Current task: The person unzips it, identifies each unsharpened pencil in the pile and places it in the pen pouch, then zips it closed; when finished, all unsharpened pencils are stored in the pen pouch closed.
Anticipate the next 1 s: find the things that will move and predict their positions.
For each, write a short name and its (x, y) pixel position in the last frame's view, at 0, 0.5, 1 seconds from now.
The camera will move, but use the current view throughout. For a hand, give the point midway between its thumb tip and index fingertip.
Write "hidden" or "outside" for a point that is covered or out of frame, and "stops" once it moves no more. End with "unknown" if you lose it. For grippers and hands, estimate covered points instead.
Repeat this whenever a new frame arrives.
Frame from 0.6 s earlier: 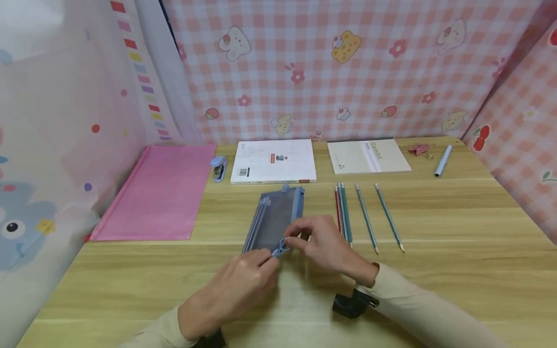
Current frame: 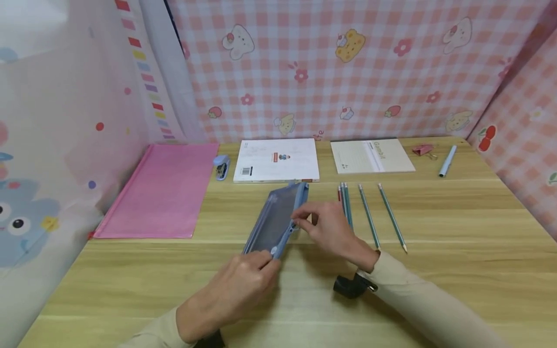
left hand: (272, 267) (258, 271) (229, 235)
right hand: (290, 218) (317, 191) (323, 211)

